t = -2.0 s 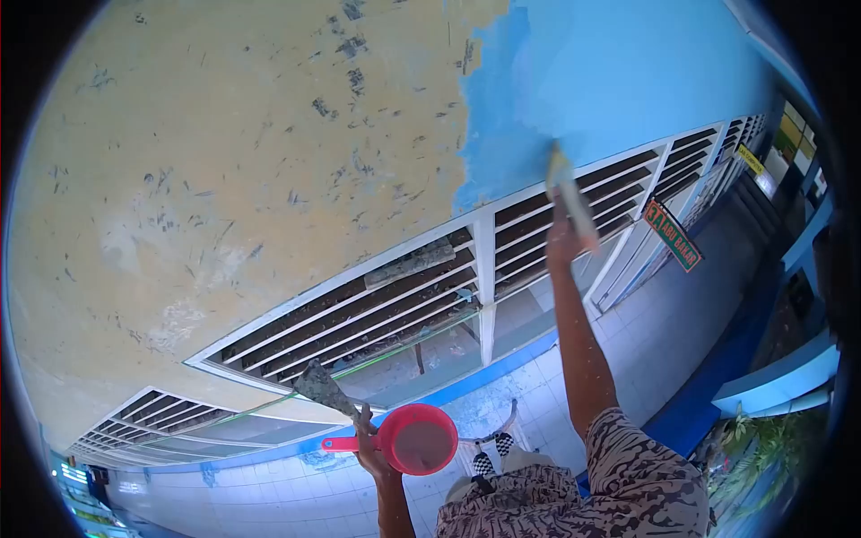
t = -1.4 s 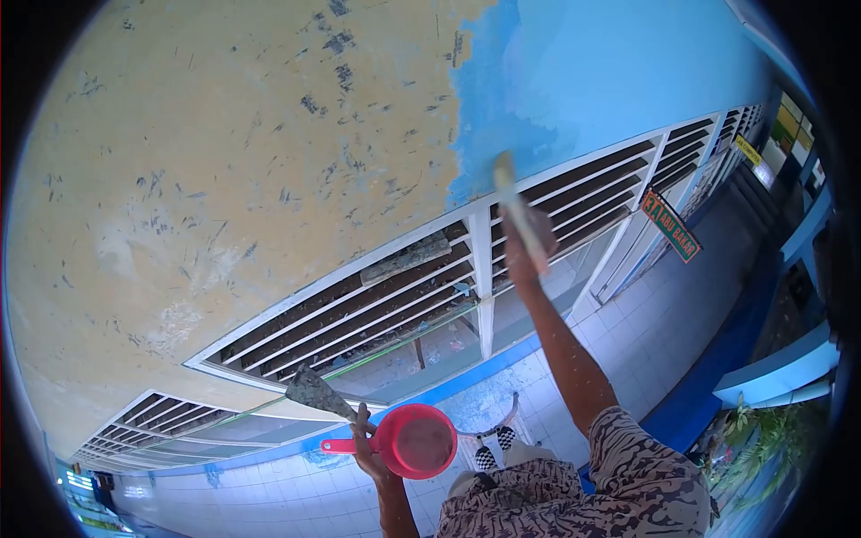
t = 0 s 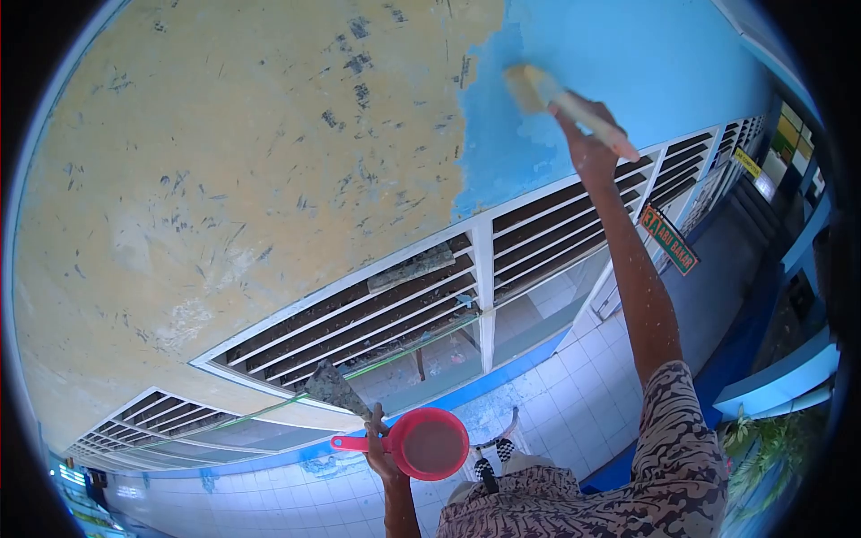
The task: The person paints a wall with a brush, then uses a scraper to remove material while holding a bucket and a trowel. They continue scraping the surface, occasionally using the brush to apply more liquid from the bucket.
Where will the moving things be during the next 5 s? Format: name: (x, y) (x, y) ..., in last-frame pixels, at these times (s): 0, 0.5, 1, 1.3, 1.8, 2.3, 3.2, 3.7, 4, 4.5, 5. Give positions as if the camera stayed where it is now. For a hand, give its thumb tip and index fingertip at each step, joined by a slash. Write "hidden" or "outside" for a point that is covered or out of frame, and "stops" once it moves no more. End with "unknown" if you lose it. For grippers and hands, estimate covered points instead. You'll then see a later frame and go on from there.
wooden-handled paintbrush: (554, 98) (503, 107) (490, 161) (515, 154) (548, 200) (544, 205) (466, 420) (507, 431) (478, 393) (370, 267) (444, 290)
red plastic dipper bucket: (429, 444) (431, 446) (433, 448) (434, 449) (439, 443) (444, 445) (465, 411) (489, 448) (464, 415) (372, 285) (449, 314)
metal scraper with wooden handle: (338, 390) (339, 393) (343, 392) (343, 396) (349, 387) (355, 386) (364, 348) (455, 331) (538, 291) (534, 295) (512, 293)
left hand: (366, 428)/(379, 409) (369, 432)/(383, 413) (371, 431)/(386, 412) (372, 434)/(384, 414) (375, 424)/(390, 406) (382, 427)/(395, 406) (395, 391)/(406, 372) (439, 388)/(459, 382) (395, 372)/(430, 367) (273, 306)/(309, 291) (362, 334)/(390, 328)
right hand: (551, 119)/(555, 108) (494, 127)/(503, 111) (489, 173)/(497, 160) (517, 166)/(524, 157) (543, 203)/(550, 198) (538, 211)/(546, 206) (495, 389)/(483, 379) (460, 361)/(447, 361) (536, 307)/(529, 302) (522, 315)/(543, 280) (484, 321)/(487, 321)

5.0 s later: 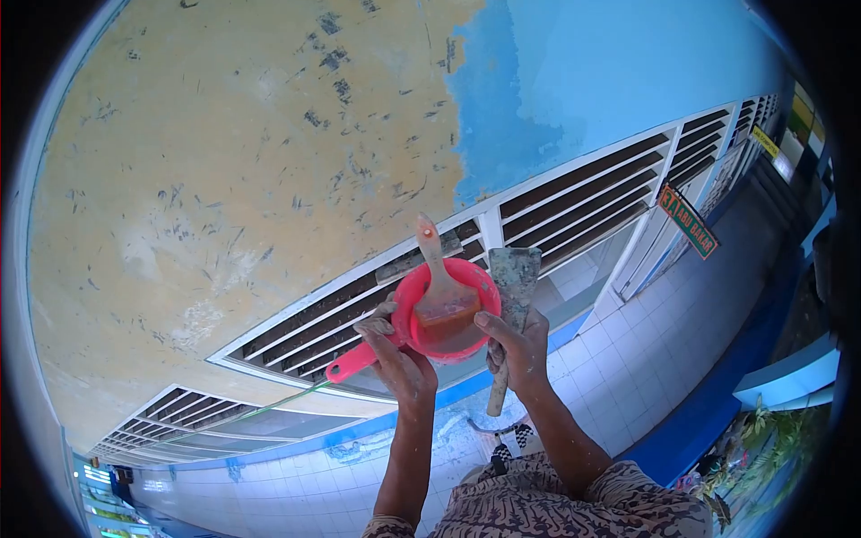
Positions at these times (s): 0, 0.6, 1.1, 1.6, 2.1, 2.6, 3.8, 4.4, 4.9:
wooden-handled paintbrush: (441, 285) (508, 296) (539, 287) (529, 292) (520, 302) (493, 283) hidden (476, 284) (463, 291)
red plastic dipper bucket: (447, 309) (516, 317) (538, 308) (524, 311) (516, 318) (486, 297) (474, 294) (474, 295) (466, 295)
metal scraper with wooden handle: (513, 286) (576, 293) (597, 312) (572, 320) (560, 323) (574, 348) (474, 229) (470, 226) (467, 218)
left hand: (359, 331)/(388, 324) (490, 366)/(488, 301) (437, 289)/(422, 270) (476, 327)/(471, 304) (479, 316)/(483, 295) (452, 291)/(453, 276) (454, 281)/(452, 252) (452, 285)/(450, 253) (453, 289)/(450, 256)
right hand: (483, 317)/(488, 316) (547, 321)/(552, 313) (560, 322)/(570, 323) (540, 326)/(555, 321) (531, 331)/(542, 324) (554, 359)/(555, 349) (465, 242)/(488, 206) (461, 237)/(482, 205) (455, 223)/(478, 197)

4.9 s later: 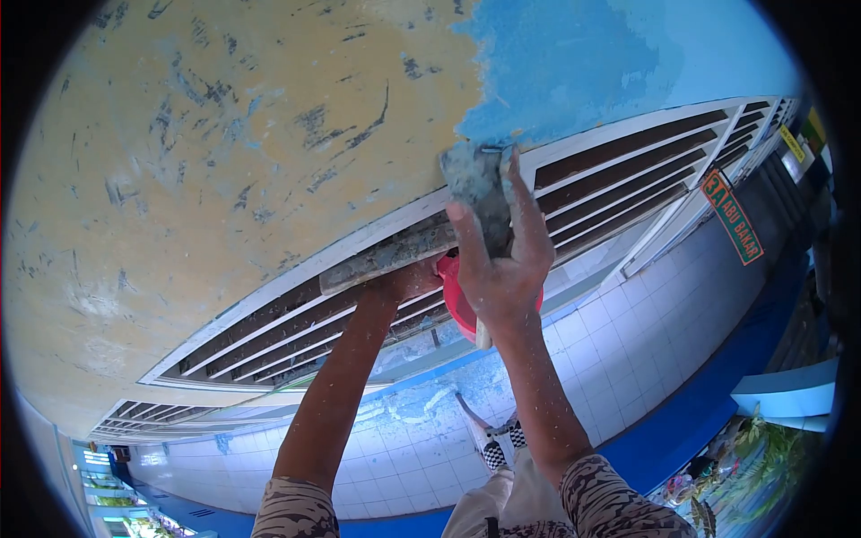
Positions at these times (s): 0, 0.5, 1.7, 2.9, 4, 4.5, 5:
wooden-handled paintbrush: (460, 293) (440, 303) hidden (458, 290) stops
red plastic dipper bucket: (464, 299) (435, 311) (433, 309) (443, 310) stops
metal scraper with wooden handle: (480, 191) (473, 173) (435, 192) (480, 188) (481, 190) (506, 147) (523, 114)
left hand: (444, 290)/(442, 239) (412, 308)/(410, 253) (392, 281)/(395, 252) (403, 300)/(390, 259) (404, 303)/(392, 261) (408, 308)/(396, 261) (408, 309)/(398, 261)
right hand: (455, 200)/(505, 149) (449, 191)/(509, 139) (405, 193)/(455, 163) (458, 200)/(508, 145) (461, 196)/(513, 147) (477, 163)/(531, 116) (491, 126)/(552, 87)

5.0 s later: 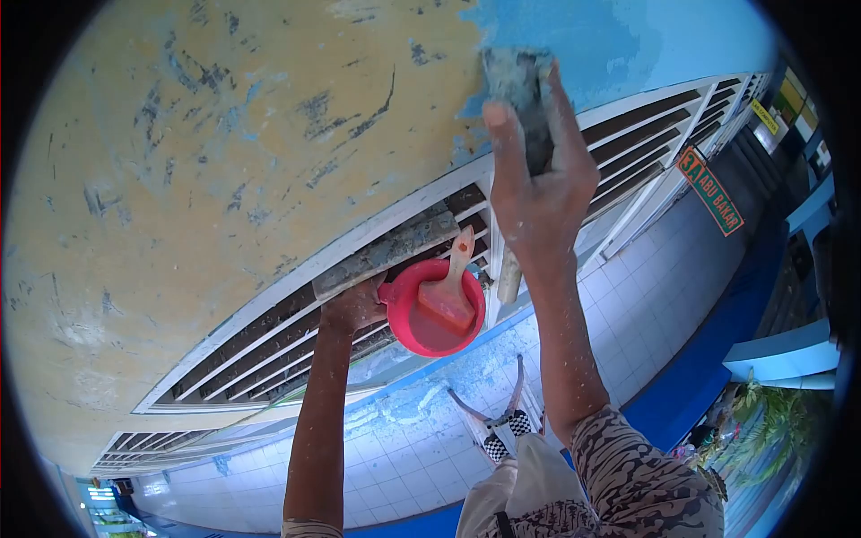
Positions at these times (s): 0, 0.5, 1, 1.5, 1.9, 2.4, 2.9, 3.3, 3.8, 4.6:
metal scraper with wooden handle: (521, 101) (509, 139) (514, 120) (516, 92) (515, 87) (511, 88) outside (517, 59) (502, 55) outside
right hand: (492, 113)/(545, 75) (488, 153)/(541, 100) (486, 140)/(540, 87) (486, 124)/(539, 73) (486, 109)/(534, 66) (482, 105)/(542, 50) outside (496, 61)/(552, 8) (479, 55)/outside outside

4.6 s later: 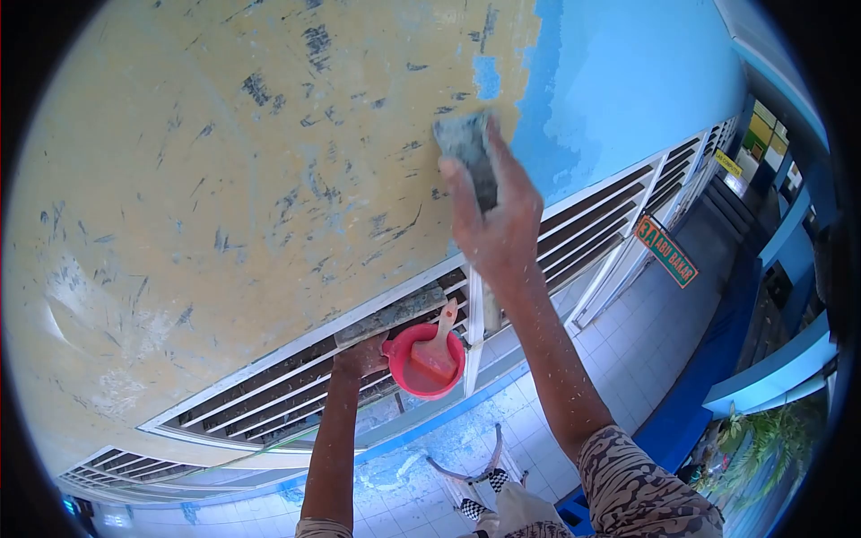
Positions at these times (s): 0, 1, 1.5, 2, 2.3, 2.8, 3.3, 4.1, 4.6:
wooden-handled paintbrush: (439, 346) (438, 344) (439, 345) (437, 349) (436, 352) (433, 354) (431, 356) (424, 356) (419, 355)
red plastic dipper bucket: (426, 360) (428, 360) (428, 361) (425, 361) (424, 363) (423, 364) (422, 364) (404, 369) (411, 366)
metal scraper with wooden handle: (470, 156) (478, 133) (512, 82) (456, 230) (459, 223) (460, 179) (453, 256) (455, 251) (464, 250)
right hand: (447, 160)/(491, 118) (456, 133)/(504, 99) (479, 83)/(509, 74) (436, 237)/(478, 194) (442, 227)/(484, 186) (435, 202)/(480, 157) (440, 251)/(475, 211) (440, 259)/(472, 232) (448, 256)/(482, 229)

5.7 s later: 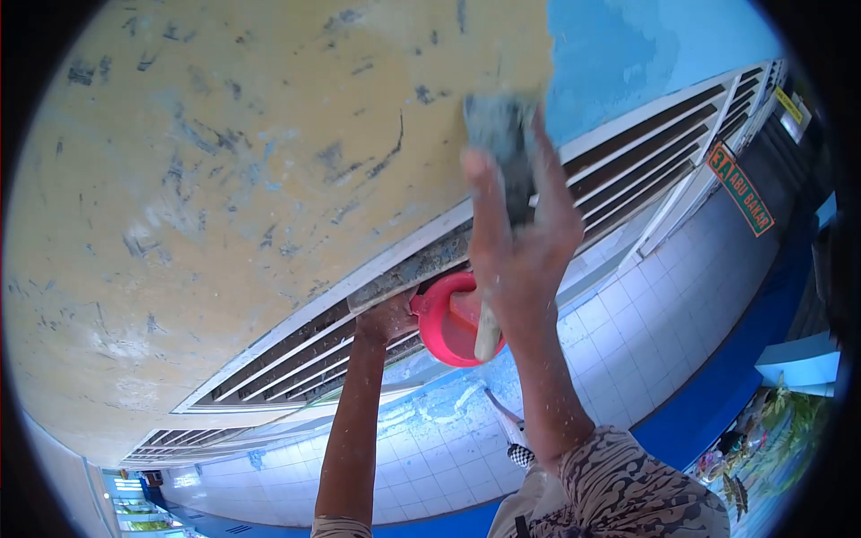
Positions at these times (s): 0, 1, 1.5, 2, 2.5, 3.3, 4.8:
metal scraper with wooden handle: (503, 151) (484, 180) (516, 125) (535, 124) outside outside (571, 52)
right hand: (473, 158)/(521, 114) (457, 195)/(512, 135) (484, 129)/(544, 74) (514, 131)/(563, 86) outside outside (545, 56)/(588, 21)

